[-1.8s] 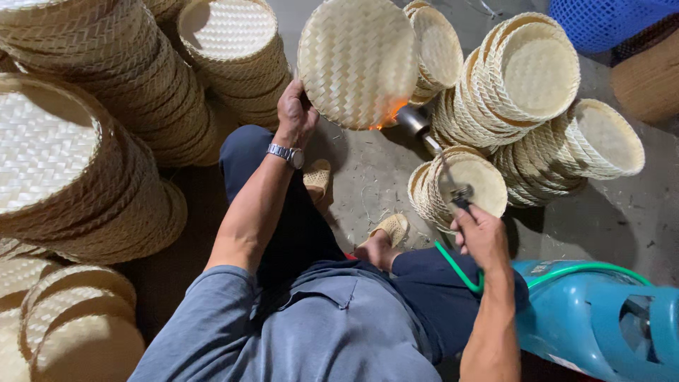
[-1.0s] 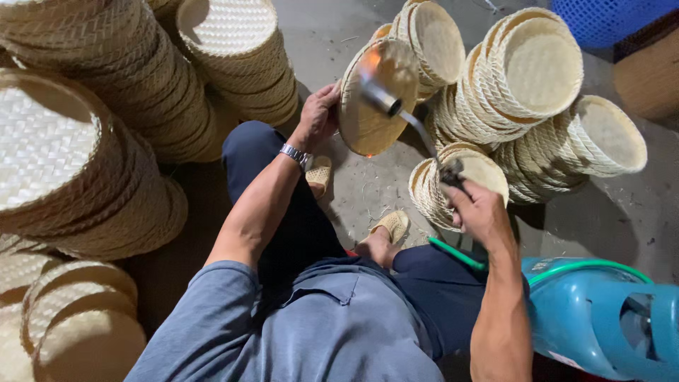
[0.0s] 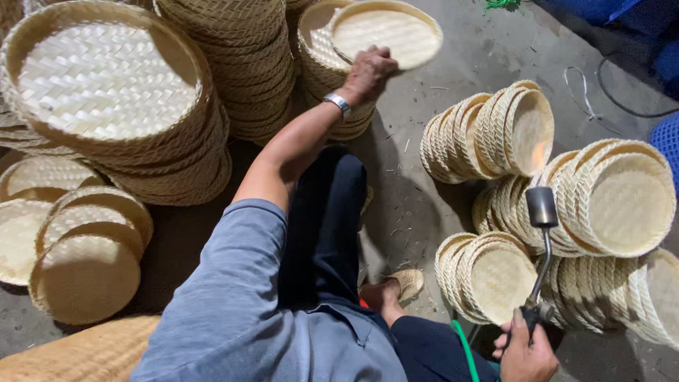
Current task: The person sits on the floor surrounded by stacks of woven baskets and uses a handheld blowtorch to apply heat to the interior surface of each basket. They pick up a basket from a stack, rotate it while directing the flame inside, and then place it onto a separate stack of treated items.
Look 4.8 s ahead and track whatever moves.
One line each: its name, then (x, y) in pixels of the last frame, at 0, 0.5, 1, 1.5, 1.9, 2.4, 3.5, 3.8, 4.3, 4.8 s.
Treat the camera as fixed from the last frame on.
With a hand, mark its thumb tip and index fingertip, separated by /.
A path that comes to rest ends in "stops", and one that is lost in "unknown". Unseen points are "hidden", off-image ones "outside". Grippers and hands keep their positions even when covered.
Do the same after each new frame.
gas blowtorch: (545, 265) (527, 259) (581, 280) (648, 352) (665, 370) (622, 345) (626, 342) (617, 332) (482, 219) (499, 216)
round woven basket: (386, 36) (341, 30) (356, 22) stops
round woven basket: (502, 281) (502, 281) (502, 281) (502, 281) (510, 271) (498, 267) (486, 246) (492, 161) (482, 92) (488, 100)
left hand: (397, 67)/(388, 76) (330, 75)/(346, 60) (357, 78)/(364, 48) (461, 193)/(468, 179) (476, 250)/(466, 237) (459, 246)/(455, 232) (455, 227)/(454, 228) (442, 154)/(435, 141) (432, 112)/(422, 103) (432, 120)/(426, 106)
right hand: (517, 317)/(509, 320) (504, 319)/(498, 320) (535, 327)/(521, 329) (579, 368)/(580, 361) (576, 377)/(588, 366) (558, 356)/(566, 346) (559, 359)/(562, 350) (559, 354)/(558, 342) (471, 278)/(474, 268) (483, 270)/(485, 270)

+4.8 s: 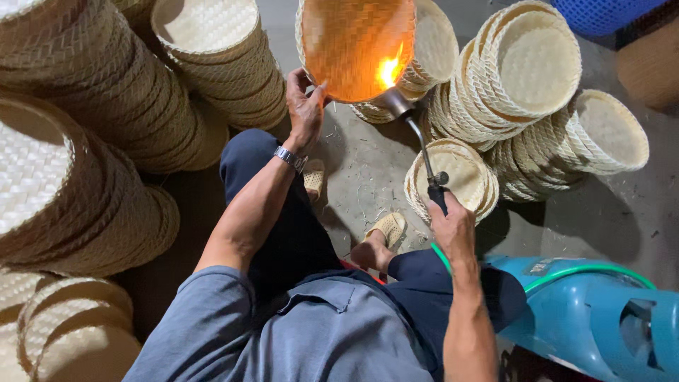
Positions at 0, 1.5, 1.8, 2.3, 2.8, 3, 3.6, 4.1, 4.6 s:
gas blowtorch: (422, 145) (480, 133) (485, 131) (484, 138) (439, 131) (423, 160) (485, 127) (529, 131) (517, 143)
round woven basket: (356, 40) (383, 70) (386, 82) (392, 91) (390, 86) (384, 65) (399, 94) (422, 150) (420, 190)
left hand: (325, 81)/(314, 70) (334, 92)/(333, 75) (338, 93)/(335, 75) (344, 97)/(342, 81) (342, 97)/(341, 83) (339, 92)/(336, 80) (362, 148)/(354, 132) (378, 191)/(370, 177) (371, 148)/(382, 142)
right hand: (427, 201)/(431, 200) (479, 183)/(480, 192) (482, 179)/(484, 194) (476, 185)/(477, 197) (438, 186)/(442, 186) (433, 213)/(434, 210) (443, 184)/(446, 191) (465, 185)/(476, 191) (480, 201)/(487, 203)

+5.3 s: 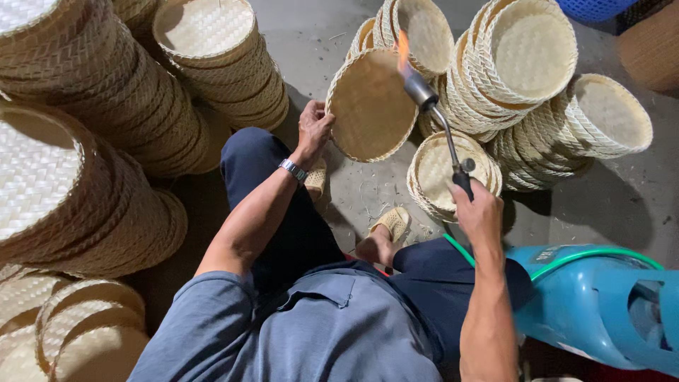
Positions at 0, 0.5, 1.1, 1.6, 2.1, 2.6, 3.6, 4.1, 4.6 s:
gas blowtorch: (448, 136) (458, 136) (433, 160) (451, 155) (470, 127) (457, 156) (444, 160) (433, 155) (456, 144)
round woven basket: (372, 104) (371, 100) (361, 70) (366, 75) (378, 102) (377, 57) (350, 92) (361, 118) (358, 115)
left hand: (330, 117)/(329, 109) (329, 116)/(326, 109) (318, 101)/(314, 95) (318, 99)/(317, 93) (328, 93)/(330, 80) (324, 63)/(328, 51) (367, 70)/(384, 58) (352, 100)/(361, 92) (343, 89)/(350, 91)
right hand: (452, 183)/(456, 195) (458, 180)/(464, 195) (450, 203)/(455, 213) (462, 197)/(462, 208) (475, 185)/(472, 193) (466, 205)/(463, 218) (458, 212)/(455, 225) (447, 202)/(444, 216) (467, 189)/(463, 199)

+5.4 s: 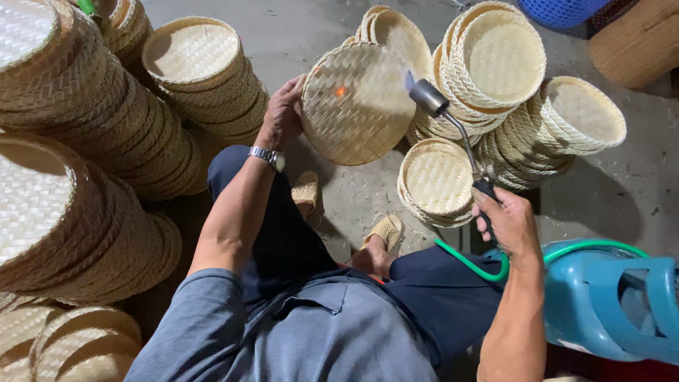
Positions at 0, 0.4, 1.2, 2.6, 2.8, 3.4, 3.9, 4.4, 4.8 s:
gas blowtorch: (466, 140) (459, 161) (444, 149) (420, 161) (430, 161) (419, 151) (450, 154) (439, 166) (428, 169)
round woven basket: (358, 104) (349, 80) (355, 84) (334, 90) (334, 90) (356, 116) (304, 25) (194, 29) (182, 50)
left hand: (300, 85)/(309, 76) (286, 76)/(295, 65) (301, 75)/(306, 60) (297, 85)/(303, 77) (293, 87)/(299, 76) (323, 92)/(331, 85) (300, 52)/(299, 39) (228, 43)/(236, 44) (214, 85)/(214, 71)
right hand: (477, 193)/(473, 202) (472, 214)/(470, 224) (459, 197)/(456, 209) (447, 204)/(452, 215) (455, 203)/(456, 211) (447, 197)/(444, 201) (461, 204)/(461, 214) (455, 218)/(454, 221) (443, 217)/(442, 217)

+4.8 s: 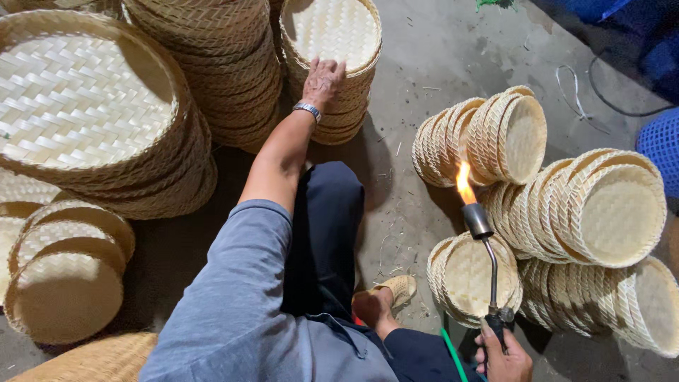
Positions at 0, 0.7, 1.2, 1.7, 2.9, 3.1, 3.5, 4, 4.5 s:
gas blowtorch: (494, 274) (616, 337) outside outside (511, 265) (519, 263) (546, 254) (550, 255) (549, 236)
round woven basket: (481, 276) (481, 276) (481, 276) (499, 267) (482, 140) (484, 138) (483, 149) (470, 163) (460, 170)
left hand: (337, 75)/(344, 62) (329, 83)/(354, 48) (434, 178)/(443, 158) (462, 254)/(451, 253) (422, 130)/(420, 134) (421, 128)/(422, 129) (423, 135)/(424, 135) (419, 143)/(412, 139) (413, 148)/(411, 139)
right hand: (486, 330)/(482, 327) (555, 375)/(547, 373) outside outside/(601, 381) (503, 315)/(500, 311) (505, 311)/(503, 307) (525, 307)/(520, 309) (534, 305)/(528, 308) (538, 293)/(532, 295)

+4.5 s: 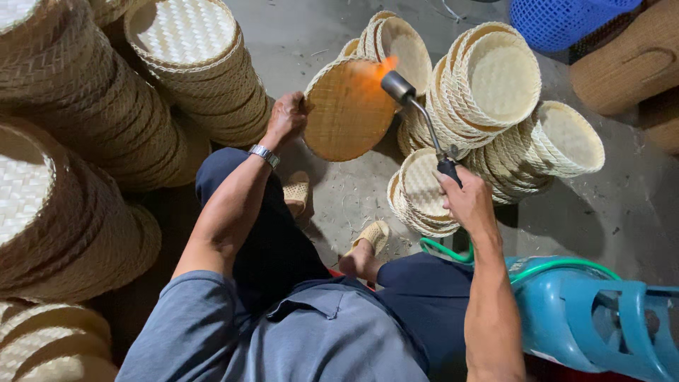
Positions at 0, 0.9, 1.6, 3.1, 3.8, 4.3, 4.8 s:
gas blowtorch: (430, 125) (402, 118) (415, 163) (480, 151) (407, 170) (411, 158) (441, 156)
round woven basket: (349, 109) (342, 112) (347, 72) (405, 205) (376, 143) (375, 137) (366, 135)
left hand: (307, 111)/(301, 104) (309, 107)/(308, 102) (312, 97)/(311, 101) (361, 166)/(371, 152) (337, 147)/(338, 138) (332, 145)/(331, 137) (323, 141)/(322, 132)
right hand: (442, 176)/(442, 181) (418, 165)/(423, 164) (423, 207)/(420, 213) (457, 209)/(465, 208) (425, 216)/(430, 212) (426, 210)/(431, 209) (445, 200)/(453, 201)

